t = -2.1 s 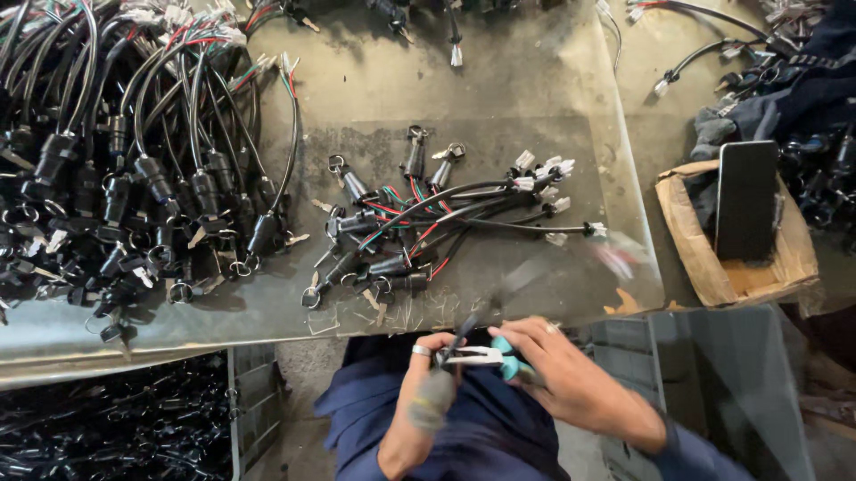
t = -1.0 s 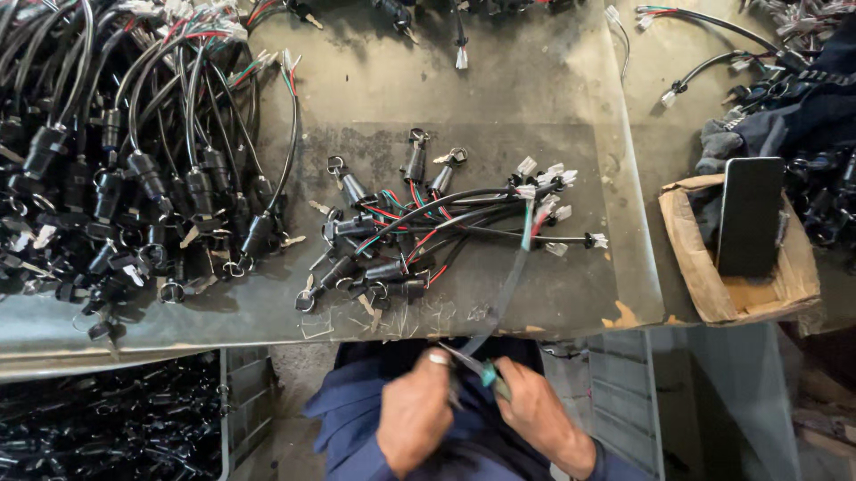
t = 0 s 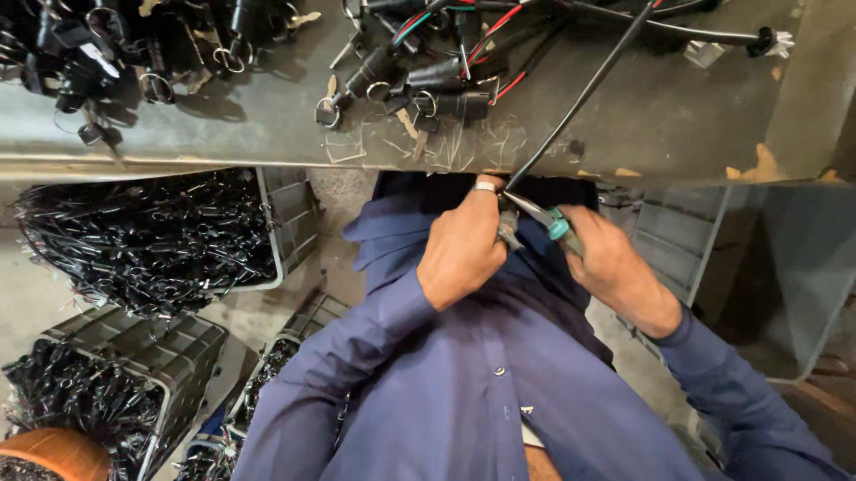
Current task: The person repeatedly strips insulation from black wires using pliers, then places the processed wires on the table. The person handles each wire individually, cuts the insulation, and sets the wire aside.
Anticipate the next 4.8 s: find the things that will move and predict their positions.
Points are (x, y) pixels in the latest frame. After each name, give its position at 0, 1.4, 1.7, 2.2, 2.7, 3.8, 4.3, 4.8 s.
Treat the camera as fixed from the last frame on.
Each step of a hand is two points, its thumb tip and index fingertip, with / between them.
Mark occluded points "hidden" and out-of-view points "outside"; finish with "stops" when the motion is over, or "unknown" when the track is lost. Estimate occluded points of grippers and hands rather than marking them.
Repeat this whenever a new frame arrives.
teal-handled needle-nose pliers: (554, 226) (608, 130) (594, 151) (617, 80) stops
black key switch with cable: outside outside outside (574, 146) (573, 286) (656, 196) (643, 180) (626, 175)
left hand: (495, 225)/(495, 180) outside (368, 104)/(400, 17) (522, 201)/(526, 141) (533, 224)/(543, 220) (555, 223)/(555, 223) (543, 225)/(561, 178) (531, 230)/(548, 187)
right hand: (563, 240)/(561, 211) (602, 174)/(636, 125) (618, 183)/(630, 135) (643, 81)/(560, 53) (624, 342)/(612, 320) (622, 197)/(607, 178) (610, 196)/(602, 175) (555, 205)/(578, 166)

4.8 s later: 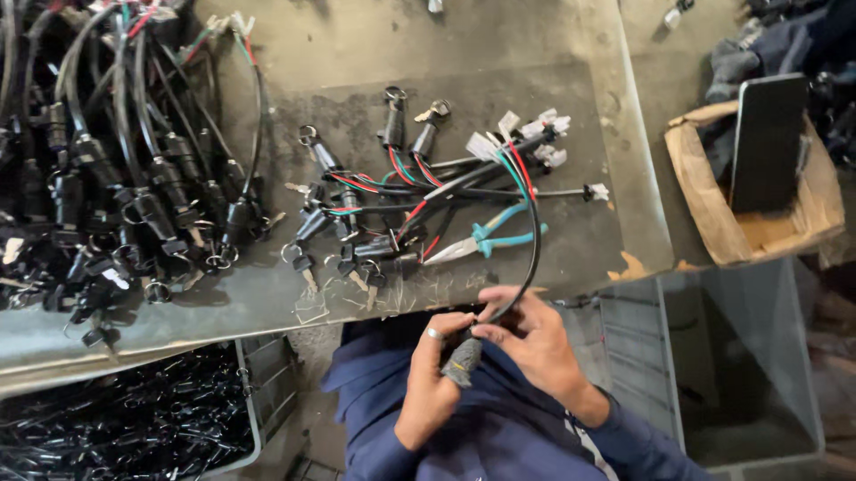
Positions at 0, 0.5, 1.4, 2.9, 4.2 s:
teal-handled needle-nose pliers: (481, 240) (481, 240) (481, 240) (501, 335) (488, 354)
black key switch with cable: (510, 303) (480, 282) (513, 324) (502, 314) (486, 294)
left hand: (470, 359)/(469, 323) (469, 332)/(462, 308) (496, 368)/(500, 334) (465, 356)/(465, 316) (434, 348)/(429, 324)
right hand: (482, 335)/(490, 302) (491, 350)/(486, 318) (500, 377)/(494, 355) (510, 334)/(490, 308) (490, 367)/(493, 345)

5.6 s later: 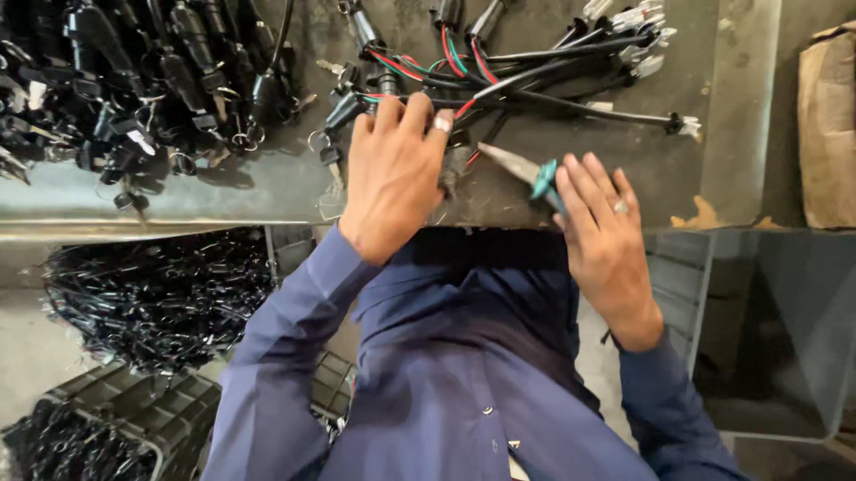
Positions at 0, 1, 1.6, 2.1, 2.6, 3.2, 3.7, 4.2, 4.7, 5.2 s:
teal-handled needle-nose pliers: (543, 180) (579, 145) (579, 145) (579, 145) (579, 145) (579, 145) (579, 145) (579, 145) (579, 167) (532, 285)
black key switch with cable: (488, 91) (588, 254) (566, 252) (551, 248) (562, 280) (493, 232) (527, 253) (501, 220) (492, 189) (544, 244)
left hand: (417, 174)/(432, 127) (529, 299)/(546, 270) (517, 293)/(516, 286) (496, 300)/(493, 254) (482, 316)/(516, 276) (475, 270)/(481, 247) (510, 300)/(510, 268) (471, 251)/(467, 242) (461, 236)/(460, 234) (497, 276)/(501, 242)
right hand: (557, 219)/(559, 177) (735, 179)/(676, 190) (663, 217)/(610, 225) (553, 258)/(555, 237) (514, 294)/(528, 254) (496, 298)/(490, 265) (512, 313)/(503, 294) (556, 206)/(574, 171) (575, 197)/(611, 163) (533, 311)/(527, 269)

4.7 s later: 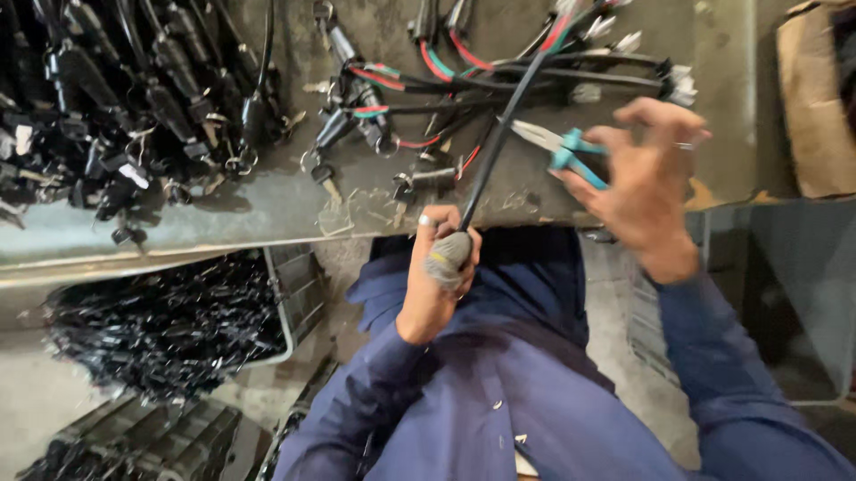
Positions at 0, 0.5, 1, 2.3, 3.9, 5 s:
teal-handled needle-nose pliers: (567, 150) (531, 273) (541, 267) (511, 275) (555, 128) (555, 128)
black key switch with cable: (481, 180) (536, 233) (505, 220) (499, 203) hidden (101, 128)
black key switch with cable: (487, 67) (487, 67) (487, 67) hidden (516, 18) (605, 278)
left hand: (454, 231)/(453, 229) (495, 268)/(495, 234) (490, 279)/(490, 242) (453, 268)/(451, 231) (505, 136)/(544, 39) (524, 326)/(538, 297)
right hand: (566, 180)/(599, 142) (534, 299)/(524, 257) (556, 289)/(529, 241) (515, 294)/(511, 263) (593, 184)/(570, 132) outside

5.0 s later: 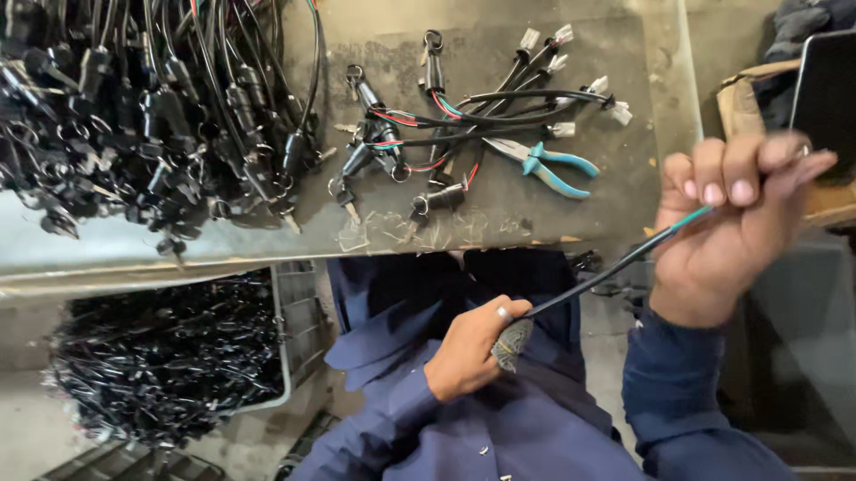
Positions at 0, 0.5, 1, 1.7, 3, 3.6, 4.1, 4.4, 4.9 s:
teal-handled needle-nose pliers: (534, 159) (534, 159) (534, 159) (534, 159) (530, 192) (518, 283) (517, 276) (515, 288) (512, 304)
black key switch with cable: (582, 287) (554, 261) (569, 268) (506, 237) (488, 191) (532, 258) (477, 221) (495, 230) (489, 242)
left hand: (517, 337)/(527, 309) (499, 307)/(504, 270) (512, 308)/(519, 270) (475, 278)/(485, 262) (481, 245)/(475, 209) (498, 305)/(498, 258) (480, 296)/(471, 256) (476, 308)/(473, 270) (475, 306)/(466, 285)
right hand: (817, 168)/(744, 180) (526, 287)/(524, 275) (524, 296)/(541, 261) (500, 313)/(494, 281) (533, 214)/(558, 189) (529, 303)/(513, 270) (544, 308)/(514, 265) (540, 316)/(521, 277) (532, 325)/(516, 296)

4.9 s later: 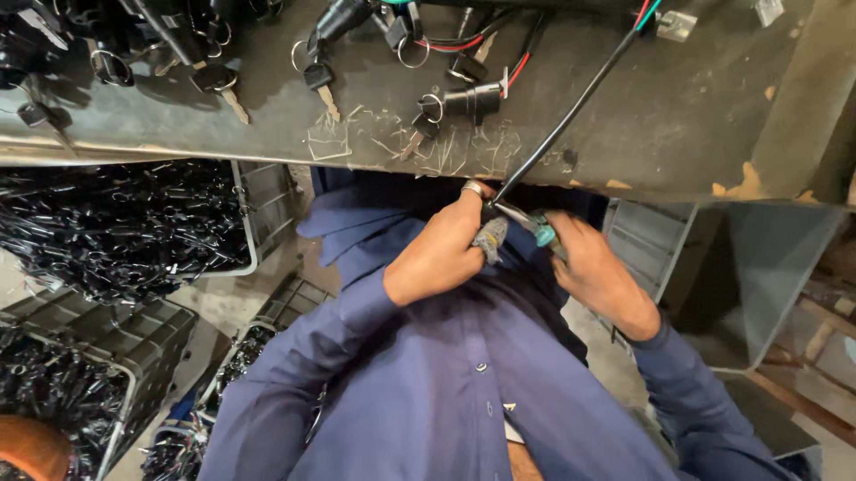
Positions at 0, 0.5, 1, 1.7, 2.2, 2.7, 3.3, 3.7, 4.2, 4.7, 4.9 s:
teal-handled needle-nose pliers: (542, 231) (531, 236) (523, 243) (527, 233) (601, 116) (650, 88) (675, 76) stops
black key switch with cable: outside outside outside outside outside outside (627, 209) (647, 238) (604, 174) (593, 222) (593, 208)
left hand: (496, 229)/(489, 198) (471, 220)/(475, 194) (464, 228)/(470, 185) (474, 249)/(484, 182) outside outside (553, 248)/(575, 216) (555, 264)/(586, 237) (538, 234)/(557, 204) (518, 243)/(531, 203) (522, 242)/(527, 205)
right hand: (553, 252)/(545, 216) (533, 249)/(538, 227) (520, 264)/(525, 234) (519, 248)/(520, 222) (585, 153)/(620, 99) (654, 146)/(690, 83) outside outside (601, 202)/(588, 188) (543, 236)/(545, 215) (536, 232)/(551, 192)

